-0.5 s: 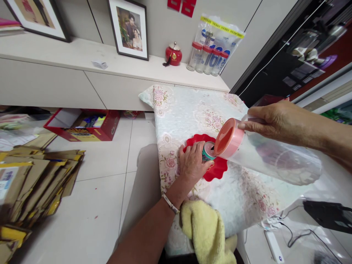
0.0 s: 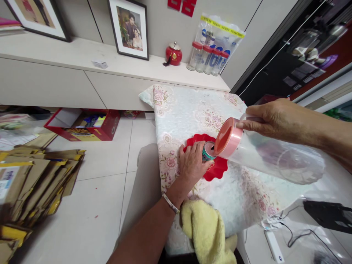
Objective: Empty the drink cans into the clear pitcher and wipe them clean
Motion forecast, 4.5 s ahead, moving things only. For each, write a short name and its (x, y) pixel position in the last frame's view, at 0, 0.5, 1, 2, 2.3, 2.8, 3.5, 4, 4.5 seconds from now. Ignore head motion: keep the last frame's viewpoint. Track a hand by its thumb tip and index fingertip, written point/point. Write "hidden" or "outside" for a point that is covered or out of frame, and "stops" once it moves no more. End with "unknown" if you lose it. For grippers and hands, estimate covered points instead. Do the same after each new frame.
clear pitcher with pink lid: (267, 150) (268, 150) (269, 150) (270, 150) (271, 150) (266, 150) (255, 150) (279, 150) hidden
right hand: (237, 123)/(258, 127) (235, 121)/(258, 127) (232, 122)/(258, 125) (229, 119)/(253, 123) (228, 121)/(252, 122) (225, 117)/(237, 122) (227, 120)/(229, 120) (282, 118)/(297, 133) unknown

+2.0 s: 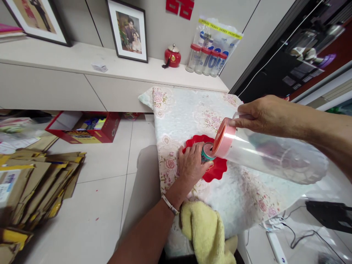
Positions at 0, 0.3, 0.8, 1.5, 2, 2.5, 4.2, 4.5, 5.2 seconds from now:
green drink can: (207, 153) (207, 153) (206, 155) (203, 157) (204, 155) (203, 154) (214, 161) (221, 176) (222, 185)
clear pitcher with pink lid: (267, 151) (268, 151) (264, 150) (252, 150) (275, 151) hidden (262, 135) stops
yellow towel: (206, 232) (206, 232) (206, 232) (206, 232) (206, 232) (206, 232) hidden (266, 229) (270, 251)
left hand: (211, 161)/(205, 144) (210, 161)/(204, 145) (209, 161)/(204, 145) (206, 160)/(201, 146) (206, 159)/(202, 144) (206, 159)/(202, 145) (222, 169)/(215, 149) (228, 186)/(221, 160) unknown
right hand: (226, 121)/(250, 124) (225, 122)/(249, 123) (223, 119)/(234, 123) (225, 122)/(227, 121) (278, 119)/(293, 133) unknown

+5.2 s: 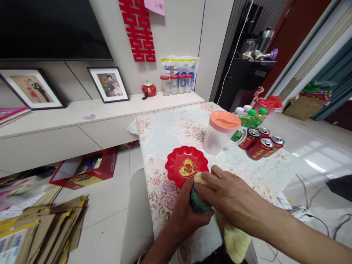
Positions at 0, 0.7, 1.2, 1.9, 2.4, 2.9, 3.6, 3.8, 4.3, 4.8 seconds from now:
green drink can: (195, 187) (198, 195) (196, 200) (198, 195) (193, 193) (197, 195) (193, 192) (195, 194) (195, 196) (192, 193)
yellow towel: (234, 235) (236, 227) (228, 236) (229, 221) (220, 247) (220, 226) (211, 227) (212, 224) (207, 234) (205, 229)
right hand: (209, 200)/(202, 196) (229, 194)/(204, 183) (222, 207)/(204, 217) (235, 189)/(211, 177) (211, 214)/(195, 219) (215, 193)/(210, 182) (219, 216)/(213, 196) (216, 200)/(210, 186) (206, 181)/(197, 179) (214, 208)/(209, 193)

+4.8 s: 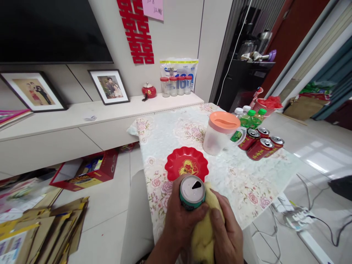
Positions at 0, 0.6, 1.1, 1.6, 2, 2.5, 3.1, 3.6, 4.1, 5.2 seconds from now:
green drink can: (192, 194) (198, 197) (192, 193) (196, 199) (192, 195) (192, 195) (192, 196) (192, 194) (190, 185) (183, 165)
yellow towel: (205, 229) (212, 229) (204, 228) (211, 231) (205, 234) (206, 228) (207, 233) (205, 228) (207, 218) (200, 209)
left hand: (208, 204)/(191, 179) (209, 209)/(198, 178) (203, 203)/(189, 178) (211, 214)/(198, 181) (207, 209)/(192, 181) (206, 208)/(193, 180) (203, 206)/(190, 181) (206, 206)/(193, 178) (199, 195)/(186, 171) (196, 170)/(182, 152)
right hand: (213, 209)/(209, 193) (213, 184)/(204, 178) (211, 201)/(206, 188) (214, 189)/(206, 179) (206, 188)/(199, 182) (213, 204)/(209, 190) (207, 188)/(201, 183) (212, 204)/(208, 191) (205, 174)/(199, 171) (197, 165)/(193, 162)

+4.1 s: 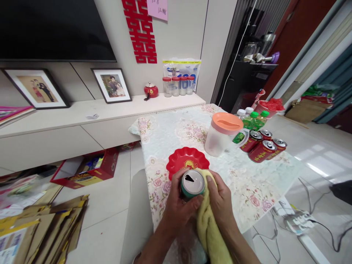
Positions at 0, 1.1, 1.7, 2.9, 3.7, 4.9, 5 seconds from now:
green drink can: (192, 186) (186, 166) (189, 167) (188, 165) (188, 165) (184, 159) (184, 159)
yellow towel: (209, 220) (202, 210) (206, 208) (206, 206) (206, 206) (202, 204) (200, 204)
left hand: (201, 196)/(188, 172) (199, 171)/(184, 153) (198, 172)/(188, 157) (198, 171)/(187, 154) (196, 171)/(187, 154) unknown
right hand: (208, 175)/(201, 172) (199, 166)/(195, 163) (205, 162)/(201, 158) (201, 157)/(195, 156) (203, 159)/(199, 156) (199, 156)/(194, 154) (198, 158)/(193, 156)

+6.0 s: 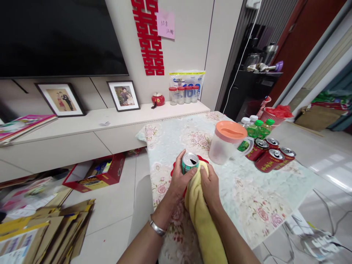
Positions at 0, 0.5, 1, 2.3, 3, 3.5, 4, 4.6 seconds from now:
left hand: (196, 167)/(185, 151) (199, 171)/(190, 157) unknown
right hand: (202, 166)/(199, 162) (205, 162)/(202, 158) (199, 169)/(197, 166) (198, 166)/(196, 163) (193, 167)/(194, 163) (198, 162)/(197, 157) (193, 169)/(194, 165) (193, 163)/(196, 158)

